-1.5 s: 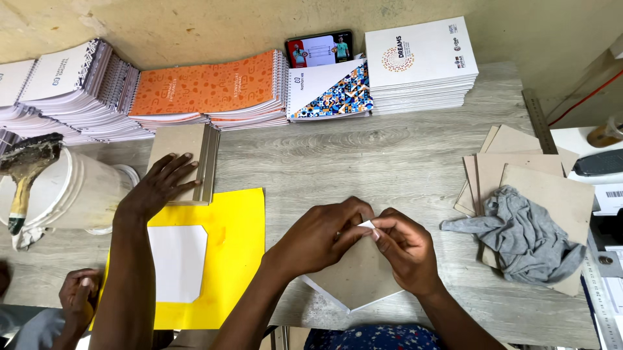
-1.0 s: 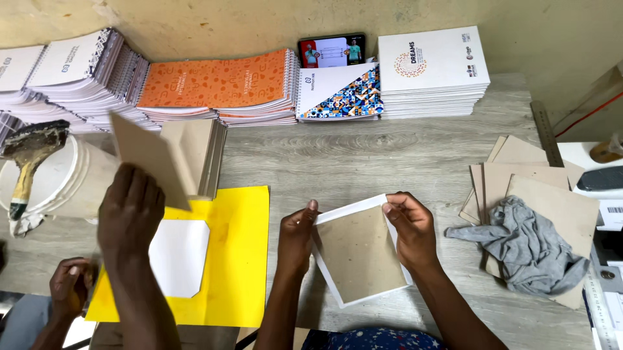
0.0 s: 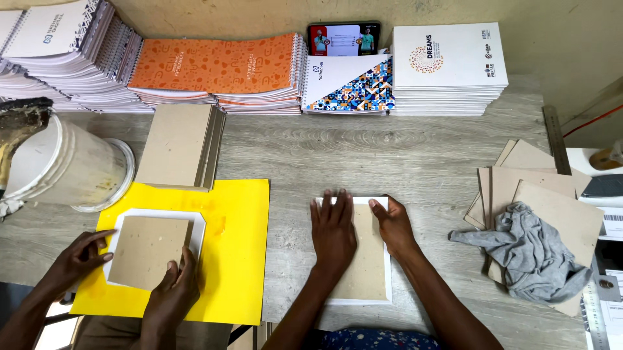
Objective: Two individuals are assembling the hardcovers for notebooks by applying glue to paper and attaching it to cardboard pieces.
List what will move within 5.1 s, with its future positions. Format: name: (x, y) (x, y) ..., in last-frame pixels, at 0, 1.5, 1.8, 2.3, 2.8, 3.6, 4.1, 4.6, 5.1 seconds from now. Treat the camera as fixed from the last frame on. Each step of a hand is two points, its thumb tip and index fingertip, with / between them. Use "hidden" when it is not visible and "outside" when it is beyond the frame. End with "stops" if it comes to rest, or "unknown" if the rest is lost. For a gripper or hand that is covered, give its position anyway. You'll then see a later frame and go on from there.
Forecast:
cardboard cover with white paper border: (356, 251) (357, 255) (357, 255) (357, 255) (356, 264) (369, 260) (367, 268) (370, 274) (372, 281)
gray cloth rag: (530, 254) (420, 200) (397, 198) (461, 243) (468, 252) stops
left hand: (346, 216)/(350, 196) (347, 224)/(340, 212) (346, 224)/(341, 213) (368, 222)/(356, 201) (396, 223)/(384, 211) (351, 194)/(350, 223) (345, 211)/(353, 230) (355, 236)/(368, 246) (359, 266)/(382, 249)
right hand: (371, 198)/(367, 204) (353, 204)/(353, 205) (330, 200)/(331, 202) (444, 240)/(433, 230) (384, 266)/(395, 251) (374, 275)/(361, 247) (377, 276)/(363, 239) (381, 280)/(366, 247) (384, 283)/(369, 255)

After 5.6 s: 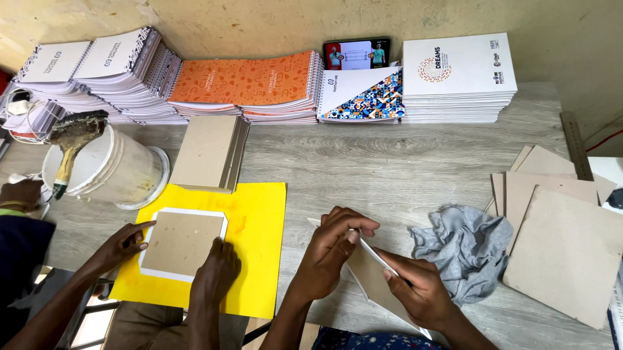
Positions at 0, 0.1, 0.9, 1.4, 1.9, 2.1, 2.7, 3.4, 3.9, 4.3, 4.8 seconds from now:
cardboard cover with white paper border: (370, 274) (369, 274) (370, 278) (330, 208) (355, 217) (364, 232) (374, 259) (381, 253) (381, 251) (380, 251) (378, 245)
left hand: (355, 232)/(377, 229) (358, 235)/(377, 225) (355, 240)/(363, 209) (311, 225)/(318, 233) (376, 258)/(387, 258) (374, 232)/(375, 206) (377, 219)/(388, 214) (400, 214)/(404, 207) (393, 199)/(389, 205) (392, 201)/(390, 210) (345, 214)/(347, 199)
right hand: (385, 273)/(373, 248) (386, 272)/(374, 247) (386, 258)/(371, 239) (394, 209)/(373, 199) (397, 208)/(387, 213) (395, 211)/(393, 227) (399, 216)/(390, 229) (409, 218)/(404, 227) (404, 214)/(384, 216) (408, 216)/(390, 217) (419, 211)/(408, 208)

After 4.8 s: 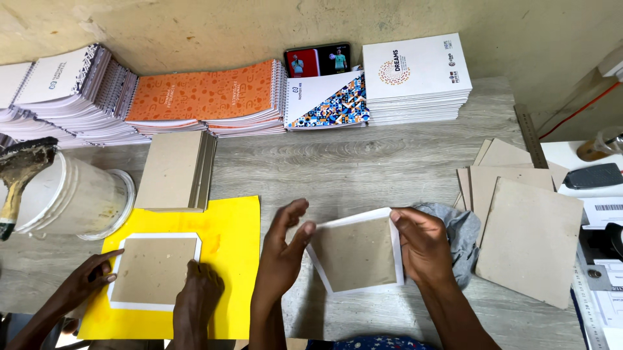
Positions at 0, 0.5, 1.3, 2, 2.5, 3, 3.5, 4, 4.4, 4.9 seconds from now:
cardboard cover with white paper border: (354, 253) (342, 260) (326, 275) (327, 272) (322, 274) (319, 273) (332, 261) (335, 262) (340, 259) (345, 241)
left hand: (318, 225)/(320, 209) (308, 235)/(320, 240) (310, 243)/(313, 257) (314, 235)/(301, 259) (303, 229)/(317, 233) (307, 225)/(320, 229) (287, 224)/(301, 228) (286, 228)/(299, 243) (295, 219)/(305, 221) (308, 215)/(307, 205)
right hand: (392, 214)/(381, 212) (391, 212)/(377, 220) (299, 243)/(308, 241) (315, 230)/(317, 238) (304, 227)/(308, 230) (311, 226)/(316, 227) (364, 197)/(351, 198) (364, 216)/(354, 217) (357, 205)/(348, 204) (351, 187)/(347, 187)

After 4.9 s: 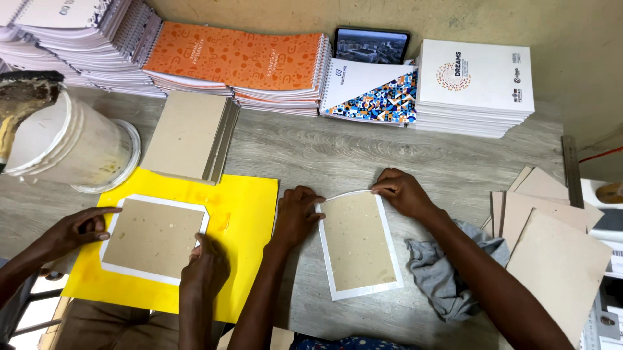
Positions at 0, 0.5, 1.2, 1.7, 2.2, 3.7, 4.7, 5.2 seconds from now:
gray cloth rag: (454, 269) (454, 269) (463, 259) (428, 208) (426, 213) (440, 223) (418, 219) (463, 252)
left hand: (324, 210)/(324, 199) (342, 221)/(349, 200) (357, 226)/(359, 203) (360, 227)/(358, 206) (360, 232)/(358, 210) (349, 229)/(340, 208) (337, 225)/(335, 212) (306, 248)/(301, 231)
right hand: (373, 189)/(368, 188) (368, 223)/(369, 204) (422, 241)/(417, 233) (374, 205)/(364, 203) (383, 209)/(383, 212) (408, 221)/(407, 224) (392, 214)/(390, 221) (415, 265)/(415, 249)

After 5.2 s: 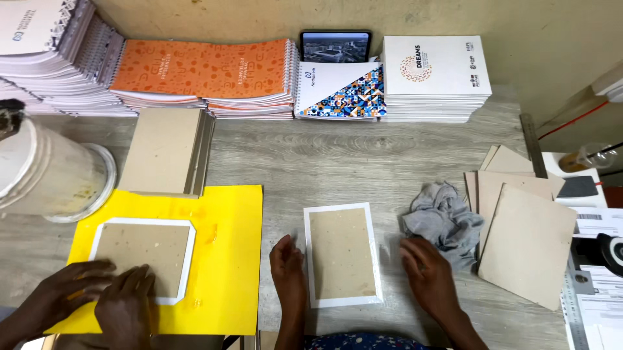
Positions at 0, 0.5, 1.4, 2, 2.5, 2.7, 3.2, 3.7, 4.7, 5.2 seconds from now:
cardboard cover with white paper border: (342, 255) (348, 259) (378, 183) (439, 66) stops
glue-spotted cardboard cover with white paper flaps: (141, 260) (141, 260) (141, 260) (141, 260) (141, 260) (141, 260) (141, 260) (297, 199) (316, 239) (319, 257)
left hand: (295, 251)/(288, 234) (312, 220)/(317, 242) (299, 230)/(305, 224) (309, 262)/(321, 263) (304, 247)/(305, 240) (310, 264)/(319, 266) (262, 245)/(257, 238) (239, 184)/(233, 185) (273, 252)/(272, 229) (283, 265)/(287, 247)
right hand: (400, 253)/(398, 237) (389, 216)/(381, 210) (438, 165)/(432, 177) (494, 90)/(493, 84) (487, 84)/(498, 89) (446, 90)/(491, 89) (397, 141)/(418, 132) (307, 251)/(315, 218) (347, 215)/(338, 202) (419, 256)/(419, 224)

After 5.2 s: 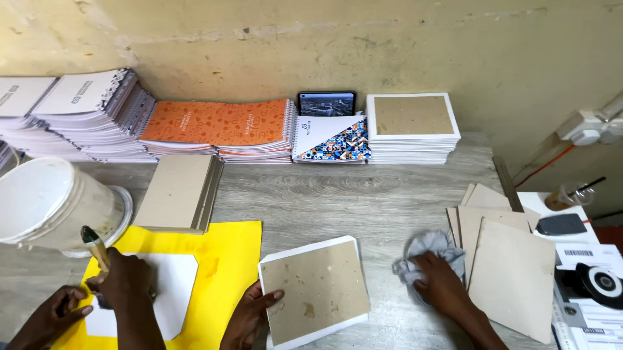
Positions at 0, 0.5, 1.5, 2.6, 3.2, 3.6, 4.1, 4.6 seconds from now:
gray cloth rag: (429, 261) (497, 284) stops
glue-spotted cardboard cover with white paper flaps: (315, 292) (342, 297) (355, 301) (341, 264) (344, 267) (342, 268) (347, 270) (348, 268)
left hand: (279, 292)/(284, 277) (303, 298)/(306, 280) (310, 278)/(312, 275) (313, 254)/(308, 238) (336, 252)/(337, 236) (339, 256)/(342, 234) (348, 261)/(351, 245) (344, 251)/(316, 234)
right hand: (410, 289)/(409, 257) (422, 284)/(423, 233) (382, 278)/(381, 268) (356, 260)/(364, 235) (341, 251)/(347, 229) (346, 262)/(351, 239) (352, 259)/(359, 238) (354, 254)/(367, 231)

